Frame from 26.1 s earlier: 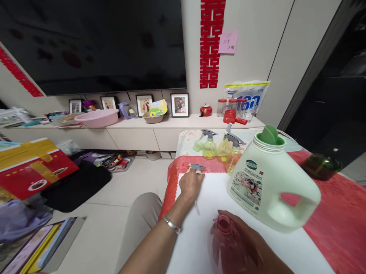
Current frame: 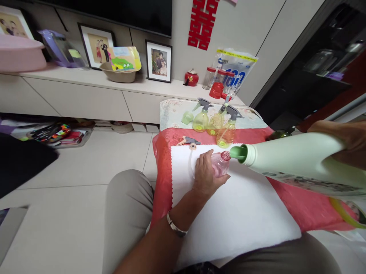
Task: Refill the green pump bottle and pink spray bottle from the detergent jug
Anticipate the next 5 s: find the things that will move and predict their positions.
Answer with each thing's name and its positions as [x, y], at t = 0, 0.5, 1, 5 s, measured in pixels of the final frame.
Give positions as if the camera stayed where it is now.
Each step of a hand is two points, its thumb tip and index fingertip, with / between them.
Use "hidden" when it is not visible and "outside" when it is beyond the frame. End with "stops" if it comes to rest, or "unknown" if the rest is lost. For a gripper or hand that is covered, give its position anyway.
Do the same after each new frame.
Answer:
gray trigger spray head: [189, 142] [189, 142] [189, 142] [313, 174]
pink translucent spray bottle: [218, 164] [216, 164] [217, 164] [234, 194]
pale green detergent jug: hidden [299, 161] [274, 148] [315, 157]
left hand: [227, 177]/[213, 150] [227, 176]/[209, 150] [225, 170]/[205, 148] [240, 212]/[230, 174]

